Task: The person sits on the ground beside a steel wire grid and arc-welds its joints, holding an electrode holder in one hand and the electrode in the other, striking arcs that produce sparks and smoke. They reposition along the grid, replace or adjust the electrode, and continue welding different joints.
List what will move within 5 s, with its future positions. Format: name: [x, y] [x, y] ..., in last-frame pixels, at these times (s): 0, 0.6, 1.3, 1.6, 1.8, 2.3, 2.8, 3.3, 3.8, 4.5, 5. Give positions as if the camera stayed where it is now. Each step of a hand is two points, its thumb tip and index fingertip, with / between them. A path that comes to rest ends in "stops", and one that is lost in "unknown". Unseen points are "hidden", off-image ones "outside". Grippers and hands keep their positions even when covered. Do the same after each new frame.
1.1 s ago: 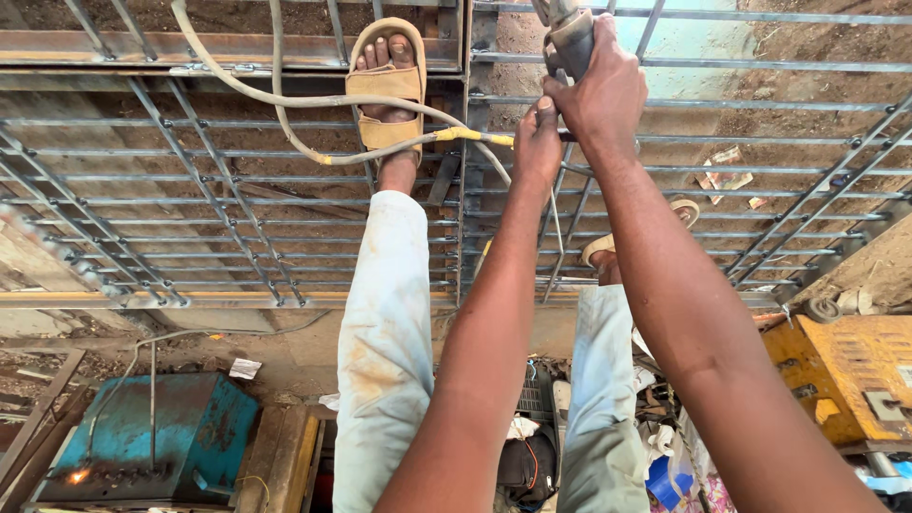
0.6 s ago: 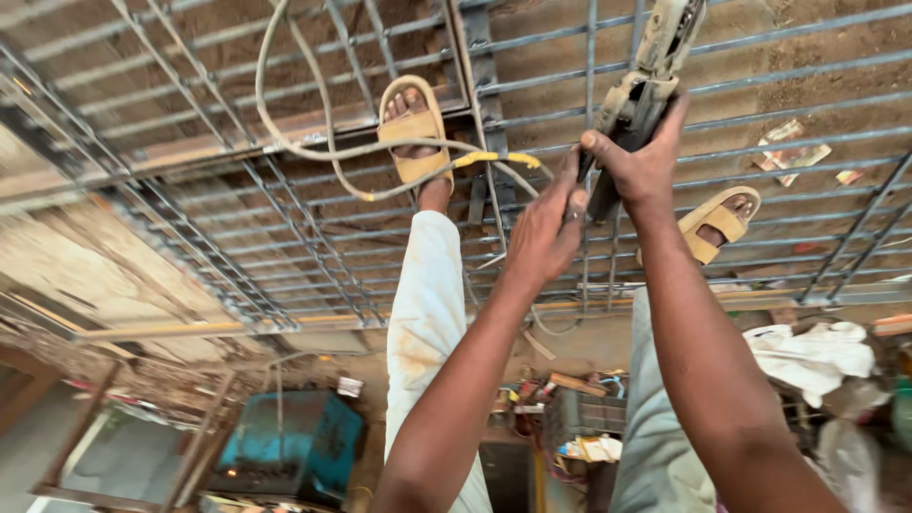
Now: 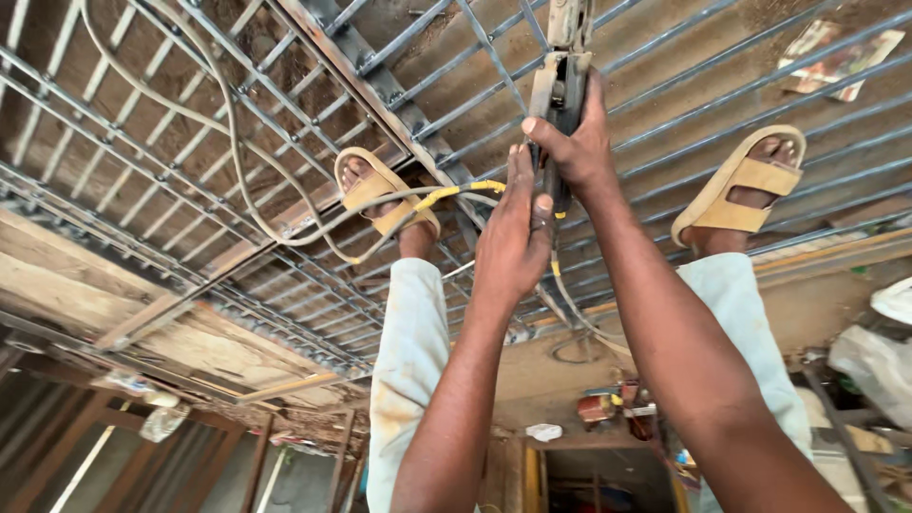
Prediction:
black electrode holder with cable: [564, 88] [558, 94] [559, 94] [562, 91] [562, 90] [558, 90] [589, 84] [604, 67] stops
left hand: [544, 197]/[518, 148] [540, 198]/[521, 147] [539, 199]/[523, 150] [539, 201]/[526, 152] [542, 197]/[526, 152] [541, 195]/[525, 150] [552, 191]/[542, 146] [575, 186]/[559, 136] [580, 184]/[569, 135] stops
right hand: [531, 126]/[569, 62] [528, 122]/[559, 65] [528, 122]/[559, 61] [529, 117]/[560, 61] [531, 115]/[557, 68] [532, 118]/[557, 61] [559, 112]/[593, 48] [575, 94]/[604, 35] [580, 93]/[604, 38] [575, 87]/[603, 31] [576, 86]/[602, 33]

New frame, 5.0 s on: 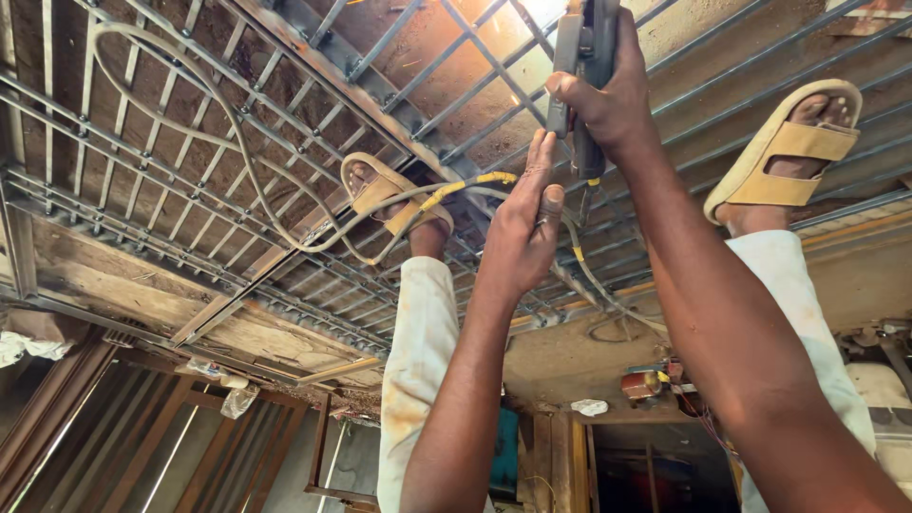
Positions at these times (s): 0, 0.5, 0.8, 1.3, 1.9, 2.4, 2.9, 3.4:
black electrode holder with cable: [587, 51] [591, 48] [583, 69] [543, 132] [536, 131] [532, 129] stops
thin welding electrode rod: hidden hidden hidden [643, 243] [640, 238] [636, 238] [625, 240] [628, 236]
left hand: [561, 185]/[549, 133] [561, 183]/[549, 130] [545, 190]/[528, 146] [563, 176]/[581, 149] [561, 166]/[572, 140] [552, 165]/[576, 135] [542, 165]/[561, 136] [546, 161]/[568, 129]
right hand: [556, 83]/[583, 20] [557, 80]/[587, 18] [529, 126]/[580, 44] [540, 161]/[564, 120] [535, 154]/[549, 115] [533, 148]/[541, 104] stops

